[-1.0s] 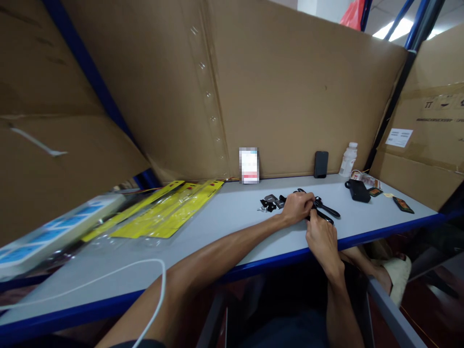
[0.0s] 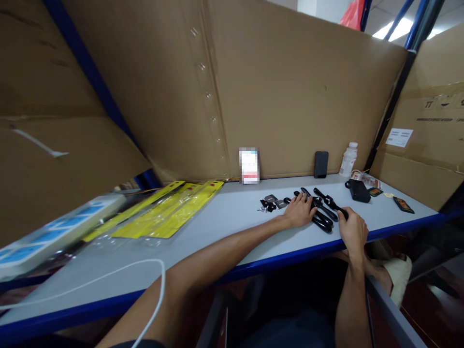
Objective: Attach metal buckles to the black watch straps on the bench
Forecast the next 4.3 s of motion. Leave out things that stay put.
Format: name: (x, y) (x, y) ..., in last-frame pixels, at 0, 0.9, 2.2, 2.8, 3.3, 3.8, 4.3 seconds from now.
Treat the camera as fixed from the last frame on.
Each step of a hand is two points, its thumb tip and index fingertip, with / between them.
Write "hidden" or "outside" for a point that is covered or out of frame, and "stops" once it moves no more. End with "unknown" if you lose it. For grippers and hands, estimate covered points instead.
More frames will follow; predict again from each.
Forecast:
black wristwatch: (316, 220) (316, 220) (316, 220) (303, 211) stops
small dark watch module: (270, 198) (270, 198) (270, 203) (269, 201) (273, 192) (298, 201) (301, 207)
left hand: (316, 208)/(312, 197) (318, 208)/(314, 198) (269, 211)/(273, 205) (268, 208)/(271, 204) (275, 195)/(277, 192) (302, 203)/(303, 204) (302, 208)/(304, 209)
right hand: (341, 212)/(341, 210) (340, 210)/(339, 204) (339, 209)/(335, 206) (311, 217)/(308, 213) (310, 217)/(308, 213) (316, 220)/(309, 213) (324, 224)/(317, 219)

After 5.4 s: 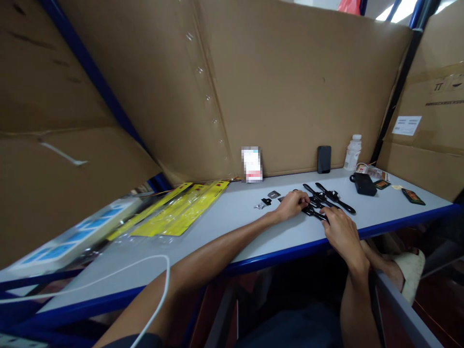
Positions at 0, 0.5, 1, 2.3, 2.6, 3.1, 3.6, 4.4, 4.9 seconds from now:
left hand: (305, 204)/(310, 205) (302, 206)/(310, 205) (305, 205)/(310, 203) (262, 206)/(264, 206) (261, 195)/(265, 198) (269, 193)/(276, 193) (269, 197)/(278, 195) (279, 194)/(271, 194) (276, 193)/(274, 185)
right hand: (326, 220)/(319, 214) (325, 218)/(319, 213) (317, 213)/(312, 208) (316, 206)/(310, 207) stops

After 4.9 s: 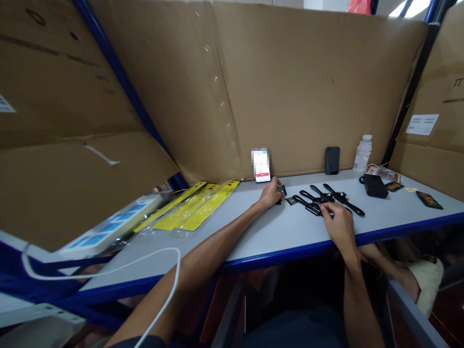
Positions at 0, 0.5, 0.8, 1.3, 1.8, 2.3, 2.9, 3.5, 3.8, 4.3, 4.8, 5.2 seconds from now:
square metal watch back plate: (283, 189) (295, 188) (297, 193) (299, 194) (310, 194) (318, 198) (319, 203) (317, 205) (315, 206) hidden hidden hidden
left hand: (284, 193)/(282, 185) (298, 191)/(295, 193) (302, 195)/(296, 197) (298, 186)/(300, 191) (313, 193)/(311, 194) (319, 196)/(321, 198) (316, 201)/(319, 204) (314, 207)/(319, 204) (314, 205)/(318, 206) (306, 210)/(317, 208) (308, 215)/(317, 207) (306, 200)/(312, 196)
right hand: (324, 206)/(318, 209) (324, 206)/(318, 209) (323, 207)/(318, 208) (324, 207)/(319, 208) (329, 218)/(326, 213) (329, 217)/(324, 212) (329, 217)/(325, 212) (326, 216)/(321, 207) (325, 215)/(317, 209) (324, 214)/(317, 208) stops

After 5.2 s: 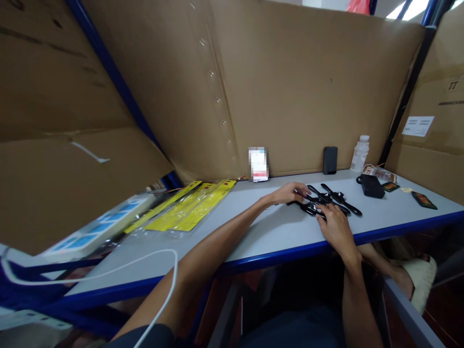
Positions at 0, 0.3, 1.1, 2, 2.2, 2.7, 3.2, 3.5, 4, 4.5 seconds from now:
left hand: (304, 200)/(310, 196) (275, 187)/(281, 186) (268, 211)/(267, 207) (280, 208)/(278, 209) (277, 207)/(278, 210) (298, 205)/(304, 204) (307, 204)/(310, 205) (308, 205)/(311, 205) (310, 202)/(313, 202) (312, 204)/(314, 206)

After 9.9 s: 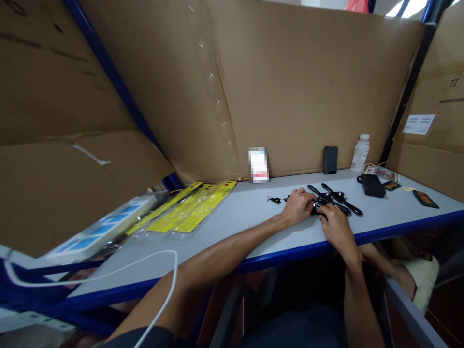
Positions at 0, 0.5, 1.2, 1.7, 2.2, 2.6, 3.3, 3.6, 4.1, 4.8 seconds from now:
left hand: (311, 203)/(317, 203) (313, 203)/(320, 204) (308, 200)/(318, 198) (311, 206)/(310, 204) (299, 205)/(309, 205) (301, 208)/(305, 209) (307, 206)/(304, 206) (315, 206)/(312, 204) (314, 207)/(313, 209) (309, 206)/(315, 205)

